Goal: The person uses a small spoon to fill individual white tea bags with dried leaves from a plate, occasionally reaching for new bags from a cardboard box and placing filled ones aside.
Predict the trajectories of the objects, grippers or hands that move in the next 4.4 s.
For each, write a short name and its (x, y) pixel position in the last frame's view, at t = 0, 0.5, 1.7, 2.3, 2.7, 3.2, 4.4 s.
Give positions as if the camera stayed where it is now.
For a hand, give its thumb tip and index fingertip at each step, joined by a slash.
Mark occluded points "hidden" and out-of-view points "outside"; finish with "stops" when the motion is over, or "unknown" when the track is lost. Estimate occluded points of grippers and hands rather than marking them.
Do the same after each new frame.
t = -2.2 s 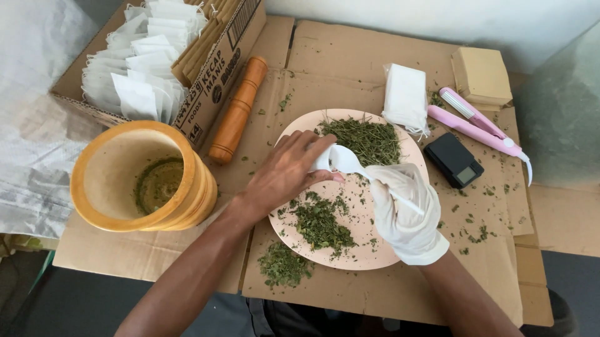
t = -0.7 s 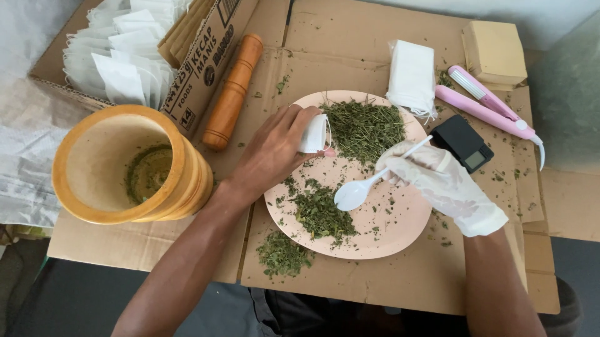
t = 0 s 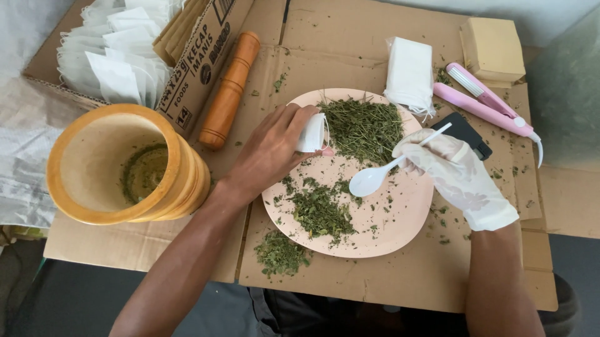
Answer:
white plastic spoon: (388, 168) (402, 161) (411, 172) (420, 164) (410, 157) (392, 158) (405, 177)
right hand: (408, 153)/(396, 150) (422, 141)/(409, 145) (421, 145)/(418, 155) (438, 138)/(429, 147) (428, 139)/(416, 144) (406, 141)/(397, 152) (418, 151)/(409, 161)

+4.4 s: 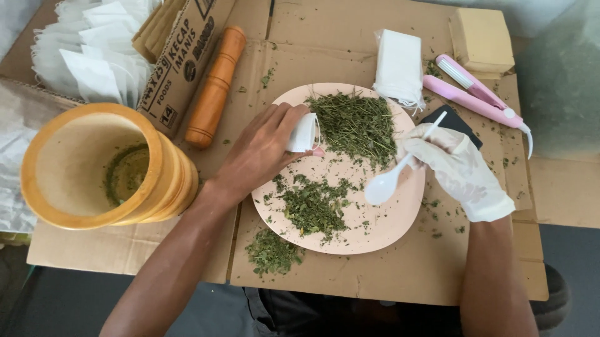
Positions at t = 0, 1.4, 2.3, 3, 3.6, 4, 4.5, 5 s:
white plastic spoon: (397, 170) (373, 157) (370, 128) (376, 150) (337, 166) (350, 180) (391, 135) (338, 131)
white drawstring tea bag: (301, 134) (306, 139) (319, 152) (313, 139) (308, 126) (308, 131) (315, 137) (314, 140)
left hand: (321, 156)/(310, 108) (310, 161)/(315, 113) (336, 185)/(328, 134) (324, 158)/(321, 119) (311, 150)/(319, 109) (310, 154)/(316, 108) (317, 155)/(320, 117) (325, 161)/(323, 117)
right hand: (410, 143)/(401, 154) (398, 143)/(383, 142) (392, 114)/(380, 116) (407, 160)/(396, 143) (362, 165)/(349, 162) (370, 165)/(358, 167) (425, 123)/(411, 123) (371, 132)/(345, 119)

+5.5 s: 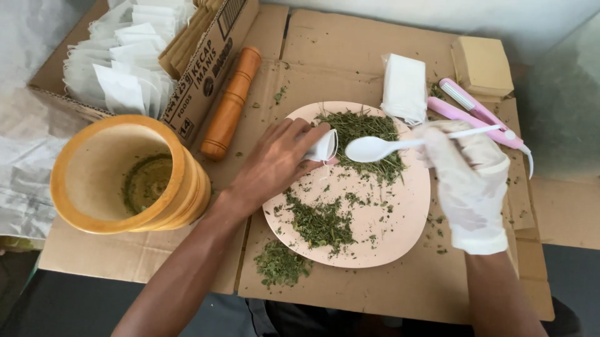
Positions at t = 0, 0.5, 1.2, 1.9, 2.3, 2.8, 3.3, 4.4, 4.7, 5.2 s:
white plastic spoon: (401, 145) (371, 179) (360, 201) (398, 154) (363, 146) (340, 163) (370, 146) (330, 187) (332, 177) (345, 151)
white drawstring tea bag: (321, 147) (318, 148) (321, 150) (325, 154) (323, 159) (316, 152) (310, 150) (305, 139) stops
left hand: (322, 160)/(328, 125) (311, 165)/(330, 128) (311, 166)/(335, 131) (322, 167)/(330, 138) (316, 173)/(332, 143) (312, 168)/(324, 131) (304, 166)/(320, 131) (303, 152)/(314, 123) (307, 150)/(316, 122) (304, 149)/(312, 119)
right hand: (429, 133)/(414, 130) (396, 168)/(383, 166) (369, 176)/(364, 190) (424, 136)/(413, 143) (380, 133)/(371, 136) (369, 164)/(366, 159) (395, 144)/(385, 139) (348, 175)/(335, 176) (353, 172)/(342, 169) (355, 156)/(346, 151)

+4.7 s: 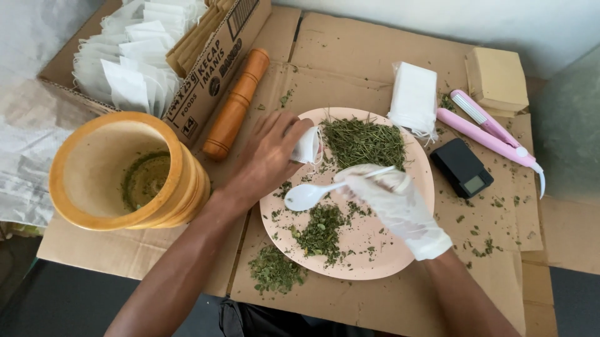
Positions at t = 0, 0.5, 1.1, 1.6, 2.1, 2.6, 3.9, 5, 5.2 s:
white plastic spoon: (328, 188) (342, 162) (351, 172) (354, 194) (367, 191) (370, 159) (368, 191) (385, 159) (371, 154)
white drawstring tea bag: (306, 146) (303, 144) (300, 147) (302, 146) (308, 155) (313, 167) (306, 150) (309, 155) (313, 163)
left hand: (305, 158)/(315, 131) (302, 157)/(310, 127) (300, 158)/(307, 132) (302, 165)/(316, 131) (301, 172)/(322, 141) (306, 178)/(326, 150) (306, 167)/(315, 133) (308, 169)/(321, 135) (307, 172)/(328, 142)
right hand: (350, 185)/(339, 180) (352, 168)/(343, 162) (378, 172)/(361, 169) (379, 185)/(365, 181) (385, 173)/(374, 176) (400, 153)/(386, 150) (390, 170)/(376, 176) (417, 143)/(402, 146) (401, 145)/(384, 144)

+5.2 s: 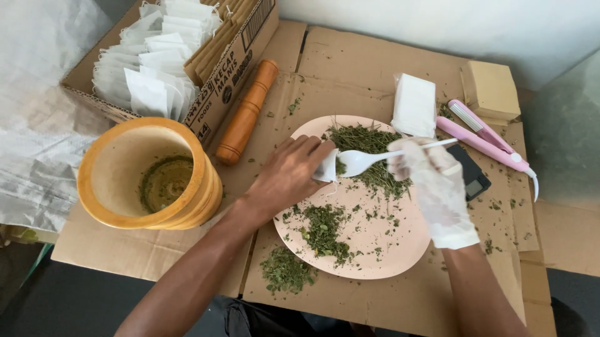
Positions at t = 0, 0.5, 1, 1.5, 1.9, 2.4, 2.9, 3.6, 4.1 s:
white plastic spoon: (381, 157) (365, 161) (350, 184) (355, 201) (365, 199) (375, 154) (361, 170) (379, 208) (368, 208)
white drawstring tea bag: (325, 166) (321, 155) (316, 148) (317, 157) (319, 158) (323, 164) (322, 158) (325, 163) (334, 166)
left hand: (319, 175)/(340, 146) (321, 174)/(327, 134) (316, 166)/(325, 138) (315, 172)/(326, 146) (321, 176)/(328, 143) (326, 182)/(337, 147) (321, 178)/(328, 143) (330, 180)/(340, 145) (356, 198)/(354, 138)
right hand: (409, 148)/(393, 147) (379, 175)/(375, 157) (376, 181)/(361, 179) (373, 195)/(360, 191) (387, 185)/(376, 184) (400, 147)/(387, 143) (371, 179)/(369, 176) (431, 229)/(434, 227) (365, 166)/(366, 153)

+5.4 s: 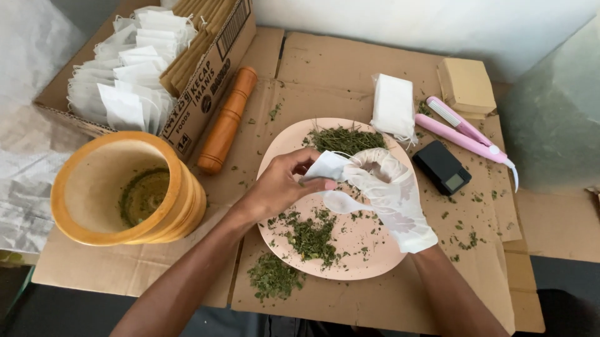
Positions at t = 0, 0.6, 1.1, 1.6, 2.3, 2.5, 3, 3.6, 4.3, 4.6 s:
white plastic spoon: (360, 207) (362, 208) (386, 200) (365, 196) (355, 206) (361, 208) (372, 208) (358, 207) (359, 212) (371, 218)
white drawstring tea bag: (326, 167) (323, 165) (316, 177) (317, 188) (322, 204) (317, 204) (316, 204) (320, 204) (322, 212) (319, 212)
left hand: (337, 191)/(336, 168) (329, 185)/(327, 153) (322, 195)/(328, 169) (325, 208)/(329, 175) (319, 227)/(335, 190) (319, 229)/(332, 190) (316, 226)/(330, 191) (318, 231)/(335, 190) (321, 237)/(337, 198) (317, 235)/(336, 203)
right hand: (347, 170)/(356, 154) (369, 213)/(368, 204) (400, 211)/(396, 204) (379, 210)/(377, 197) (367, 212)/(361, 203) (380, 218)/(374, 208) (390, 216)/(390, 207) (370, 222)/(364, 208) (369, 219)/(368, 215) (391, 224)/(387, 216)

